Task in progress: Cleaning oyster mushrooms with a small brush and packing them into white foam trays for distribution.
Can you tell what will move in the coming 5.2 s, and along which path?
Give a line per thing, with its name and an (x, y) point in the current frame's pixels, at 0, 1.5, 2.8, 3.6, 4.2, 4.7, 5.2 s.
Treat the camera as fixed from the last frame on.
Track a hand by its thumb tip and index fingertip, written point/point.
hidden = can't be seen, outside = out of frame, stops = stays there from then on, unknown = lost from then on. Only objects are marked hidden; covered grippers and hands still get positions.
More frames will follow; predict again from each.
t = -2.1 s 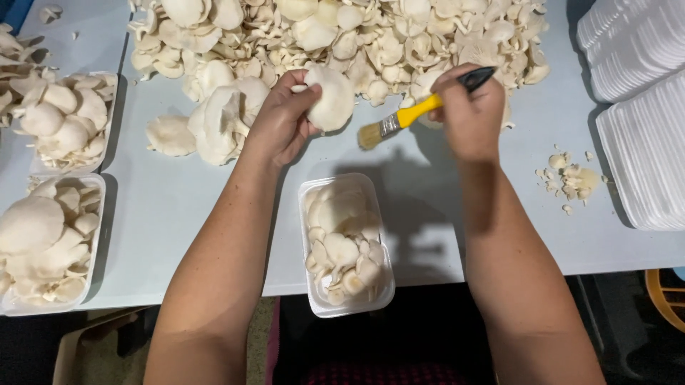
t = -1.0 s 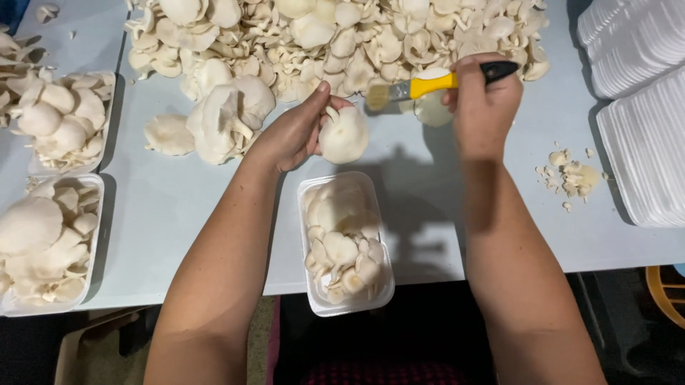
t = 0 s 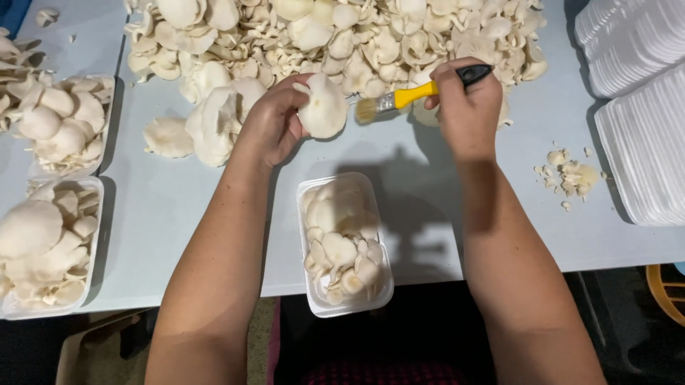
yellow and black handled brush: (422, 92) (393, 93) (395, 97) (421, 83) (432, 80) (412, 86) (413, 87)
round white oyster mushroom: (322, 106) (309, 95) (326, 126) (323, 120) (318, 112) (323, 100) (331, 102)
left hand: (303, 102)/(314, 82) (284, 68)/(308, 63) (299, 71)/(343, 94) (291, 66)/(333, 89) (284, 63)/(333, 82) (322, 94)/(313, 64) (319, 101)/(312, 72)
right hand: (443, 69)/(435, 75) (415, 87)/(406, 87) (424, 83)/(413, 88) (457, 62)/(443, 67) (460, 63)/(453, 66) (445, 66)/(429, 73) (437, 68)/(430, 71)

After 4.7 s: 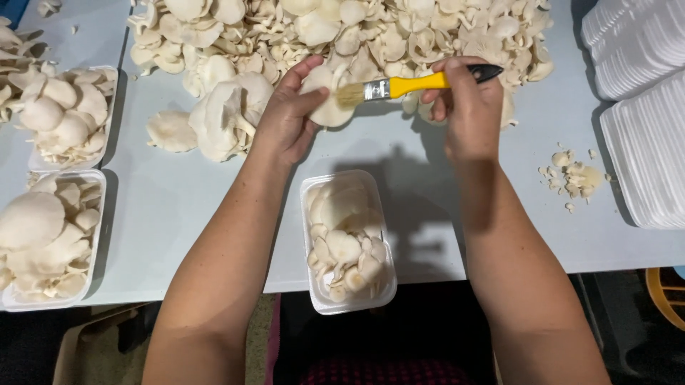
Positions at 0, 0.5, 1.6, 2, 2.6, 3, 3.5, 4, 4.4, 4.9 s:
yellow and black handled brush: (418, 83) (420, 84) (416, 80) (430, 75) (424, 82) (423, 81) (430, 79) (417, 76) (418, 74) (410, 91)
round white oyster mushroom: (329, 96) (336, 98) (336, 105) (337, 106) (331, 87) (327, 91) (323, 92) (329, 98) (329, 101) (333, 111)
left hand: (327, 90)/(319, 59) (324, 96)/(318, 67) (325, 95)/(325, 77) (330, 107)/(329, 81) (314, 82)/(315, 67) (311, 69)/(337, 79) (324, 87)/(335, 91) (334, 113)/(342, 99) (333, 116)/(343, 101) (334, 123)/(345, 100)
right hand: (452, 64)/(436, 70) (444, 66)/(437, 68) (446, 63)/(435, 64) (470, 56)/(451, 62) (452, 61)/(432, 71) (461, 59)/(440, 71) (467, 61)/(449, 66) (458, 59)/(440, 63) (459, 63)/(441, 60) (446, 78)/(430, 77)

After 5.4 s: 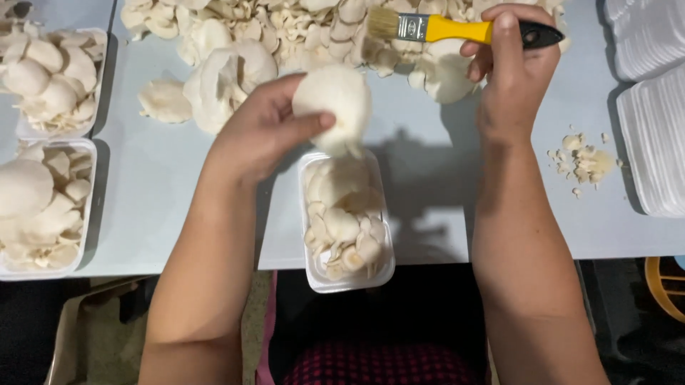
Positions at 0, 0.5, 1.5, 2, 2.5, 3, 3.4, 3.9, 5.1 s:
yellow and black handled brush: (462, 31) (443, 44) (448, 42) (473, 25) (499, 11) (478, 20) (390, 65) (411, 60) (407, 57)
round white oyster mushroom: (333, 106) (281, 223) (346, 184) (340, 180) stops
small oyster mushroom cluster: hidden hidden hidden hidden (403, 49) (348, 62) (323, 88) (321, 77) (315, 68)
left hand: (332, 123)/(345, 91) (279, 244)/(270, 202) (337, 185)/(353, 187) (339, 165)/(354, 167) (372, 64)/(385, 68) (338, 40)/(332, 37) (305, 62)/(308, 60) (298, 51)/(296, 57) (310, 79)/(299, 33)
right hand: (508, 18)/(493, 21) (477, 18)/(482, 31) (487, 26)/(477, 29) (519, 10)/(501, 14) (545, 4)/(531, 6) (519, 11)/(506, 11) (425, 43)/(415, 46) (439, 38)/(428, 44) (442, 38)/(428, 43)

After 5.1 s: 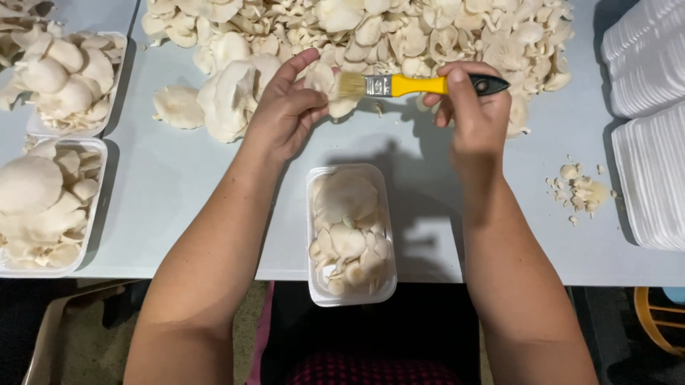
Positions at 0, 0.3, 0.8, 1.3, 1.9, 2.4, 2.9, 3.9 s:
yellow and black handled brush: (421, 86) (429, 84) (403, 104) (415, 100) (420, 88) (411, 92) (425, 83) (406, 102)
small oyster mushroom cluster: (330, 89) (330, 89) (327, 82) (331, 83) (340, 107) (342, 109) (340, 105) (332, 103)
left hand: (325, 99)/(317, 55) (322, 98)/(317, 56) (317, 94)/(311, 49) (325, 98)/(319, 51) (337, 116)/(333, 59) (333, 125)/(342, 71) (332, 122)/(339, 69) (325, 121)/(332, 65)
right hand: (455, 71)/(442, 75) (469, 68)/(453, 72) (433, 89)/(422, 91) (452, 76)/(437, 85) (455, 75)/(440, 80) (435, 90)/(424, 83) (456, 80)/(444, 73) (429, 94)/(419, 92)

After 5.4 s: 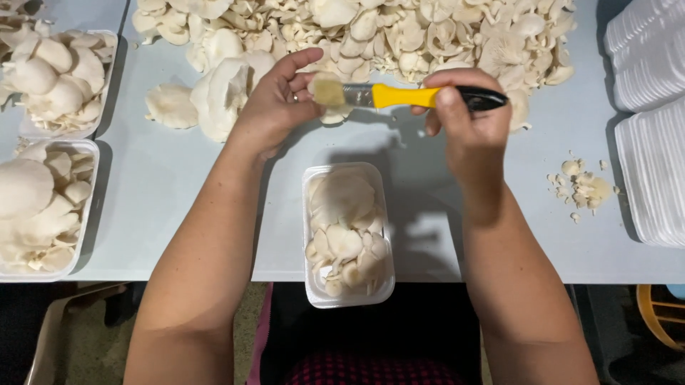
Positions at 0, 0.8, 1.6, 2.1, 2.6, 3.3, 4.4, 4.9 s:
yellow and black handled brush: (408, 96) (427, 79) (429, 88) (404, 96) (425, 88) (420, 81) (425, 83) (433, 72)
small oyster mushroom cluster: (331, 101) (324, 92) (317, 83) (319, 83) (310, 69) (327, 79) (323, 80) (327, 89)
left hand: (325, 113)/(321, 56) (308, 101)/(308, 41) (302, 91)/(295, 34) (307, 91)/(301, 38) (290, 73)/(290, 37) (316, 84)/(320, 79) (309, 88)/(318, 78) (314, 98)/(329, 68)
right hand: (442, 88)/(429, 86) (469, 73)/(455, 71) (458, 71)/(449, 74) (435, 91)/(422, 88) (448, 71)/(441, 72) (458, 71)/(448, 71) (450, 80)/(441, 81) (471, 71)/(459, 69)

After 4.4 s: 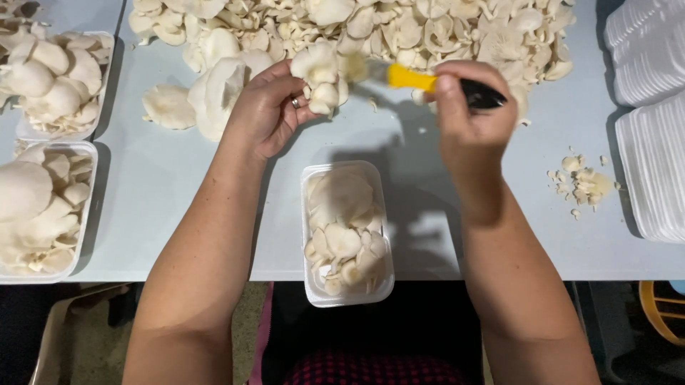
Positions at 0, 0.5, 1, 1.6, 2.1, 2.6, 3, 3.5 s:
yellow and black handled brush: (422, 80) (430, 69) (419, 79) (419, 85) (407, 93) (415, 100) (421, 77) (423, 72)
left hand: (305, 87)/(315, 76) (311, 97)/(325, 67) (306, 81)/(317, 64) (302, 82)/(312, 54) (303, 84)/(312, 55) (304, 79)/(309, 50) (309, 85)/(318, 63) (304, 88)/(312, 59)
right hand: (447, 77)/(438, 78) (468, 67)/(456, 66) (443, 78)/(433, 71) (452, 75)/(440, 77) (441, 76)/(431, 80) (445, 78)/(433, 85) (454, 70)/(442, 68) (461, 66)/(447, 64)

